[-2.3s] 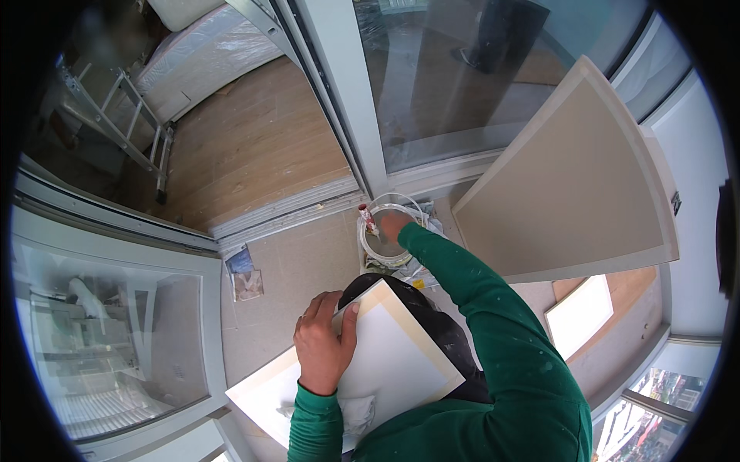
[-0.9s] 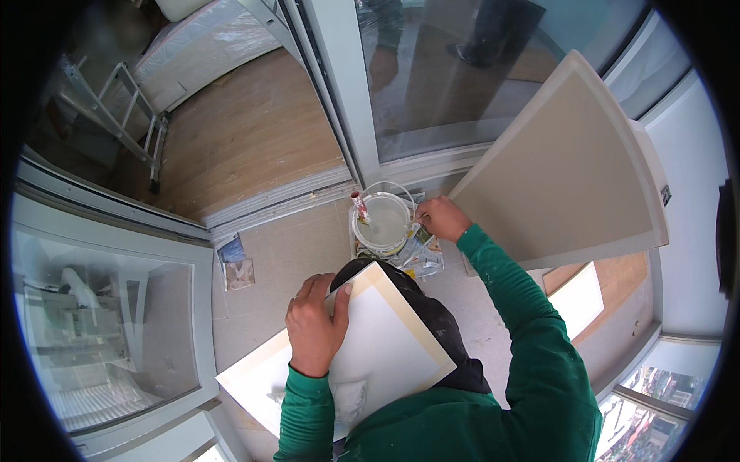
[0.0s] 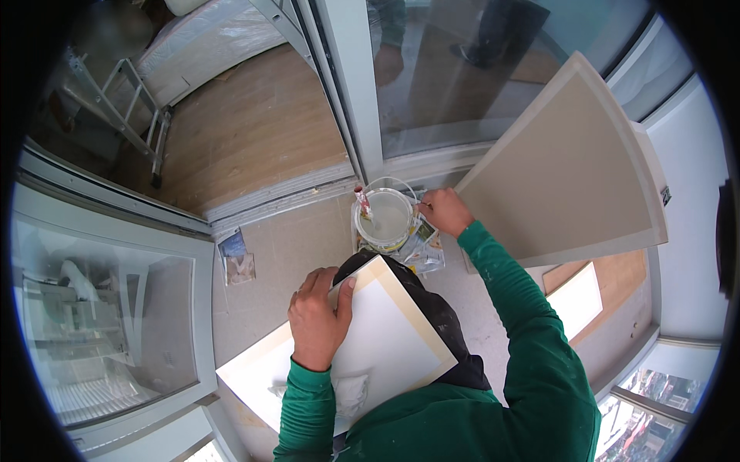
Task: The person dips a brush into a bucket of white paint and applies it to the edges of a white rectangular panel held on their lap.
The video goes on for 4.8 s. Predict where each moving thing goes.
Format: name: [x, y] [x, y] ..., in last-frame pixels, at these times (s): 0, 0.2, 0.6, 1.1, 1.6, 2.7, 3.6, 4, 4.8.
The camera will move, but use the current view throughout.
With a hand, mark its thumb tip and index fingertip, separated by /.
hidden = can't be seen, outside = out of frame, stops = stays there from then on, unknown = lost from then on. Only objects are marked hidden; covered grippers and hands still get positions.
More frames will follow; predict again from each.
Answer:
thin wooden-handled paintbrush: [419, 204] [418, 205] [411, 209] hidden hidden [427, 217] [426, 209] [451, 215] [507, 266]
left hand: [349, 282]/[335, 272] [349, 282]/[336, 272] [350, 282]/[336, 272] [349, 280]/[336, 271] [346, 280]/[333, 272] [348, 280]/[336, 272] [349, 282]/[335, 274] [352, 284]/[338, 276] [369, 282]/[366, 263]
right hand: [417, 208]/[425, 208] [418, 209]/[426, 208] [409, 210]/[409, 207] [380, 220]/[378, 211] [377, 222]/[377, 214] [426, 217]/[422, 214] [426, 211]/[429, 211] [466, 211]/[457, 209] [548, 247]/[532, 252]

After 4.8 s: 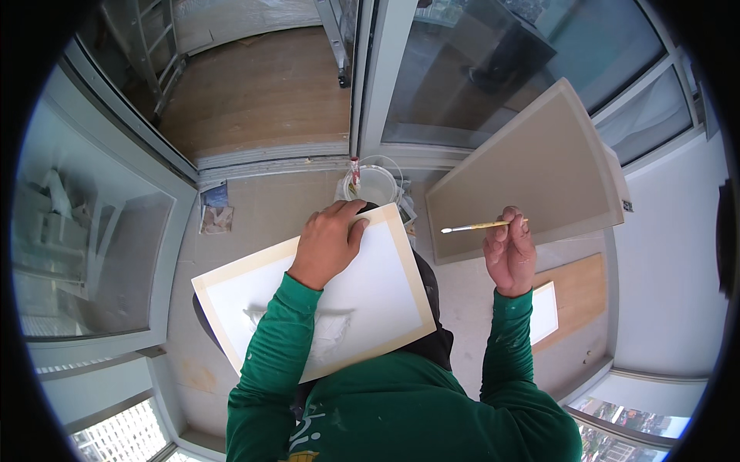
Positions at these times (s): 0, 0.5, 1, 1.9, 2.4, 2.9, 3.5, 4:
thin wooden-handled paintbrush: [483, 225] [474, 223] [464, 217] [453, 216] stops
right hand: [519, 214]/[506, 215] [494, 219]/[484, 215] [455, 218]/[454, 210] [439, 216]/[439, 211] [438, 217]/[438, 212] unknown

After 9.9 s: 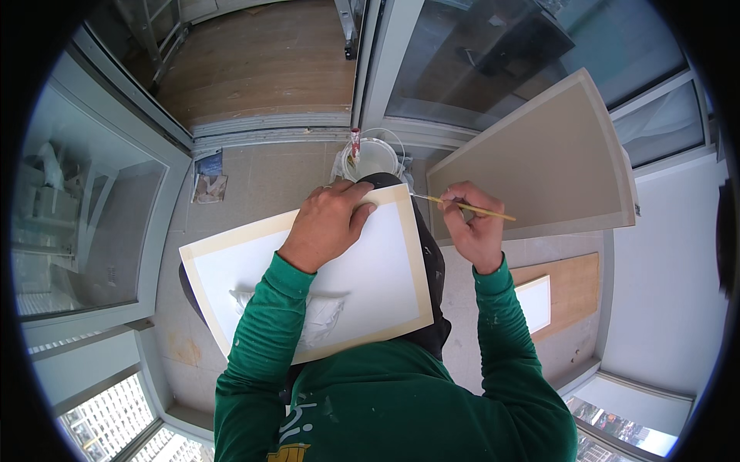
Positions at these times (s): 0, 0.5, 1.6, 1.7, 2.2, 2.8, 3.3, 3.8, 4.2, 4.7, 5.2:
thin wooden-handled paintbrush: [462, 206] [460, 206] [463, 213] [465, 214] [460, 212] [455, 208] [452, 196] [378, 159] hidden hidden hidden
white rectangular panel with taped edges: [313, 277] [313, 278] [314, 278] [314, 277] [328, 266] [335, 270] [343, 268] [330, 255] [316, 251] [308, 248] [308, 249]
left hand: [365, 207]/[365, 189] [365, 207]/[365, 188] [365, 207]/[366, 188] [365, 207]/[366, 188] [362, 206]/[362, 188] [351, 208]/[345, 190] [351, 206]/[344, 191] [347, 206]/[342, 191] [339, 216]/[336, 190] [334, 218]/[332, 189] [338, 213]/[336, 184]
right hand: [446, 202]/[445, 198] [446, 202]/[444, 198] [448, 208]/[446, 206] [450, 209]/[447, 207] [445, 211]/[445, 204] [445, 207]/[446, 201] [443, 192]/[443, 186] [376, 163]/[373, 161] [359, 172]/[360, 169] [359, 175]/[362, 174] [369, 173]/[371, 173]

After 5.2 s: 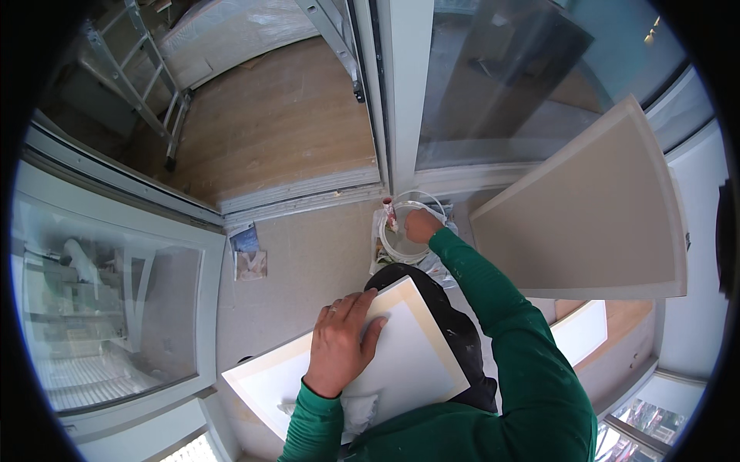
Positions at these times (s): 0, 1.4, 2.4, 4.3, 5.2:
thin wooden-handled paintbrush: hidden [442, 243] [509, 278] [493, 303] [491, 301]
white rectangular panel with taped edges: [353, 365] [355, 373] [356, 378] stops
right hand: [408, 231]/[409, 229] [448, 239]/[447, 237] [519, 280]/[516, 273] [483, 307]/[483, 301] [481, 303]/[481, 297]

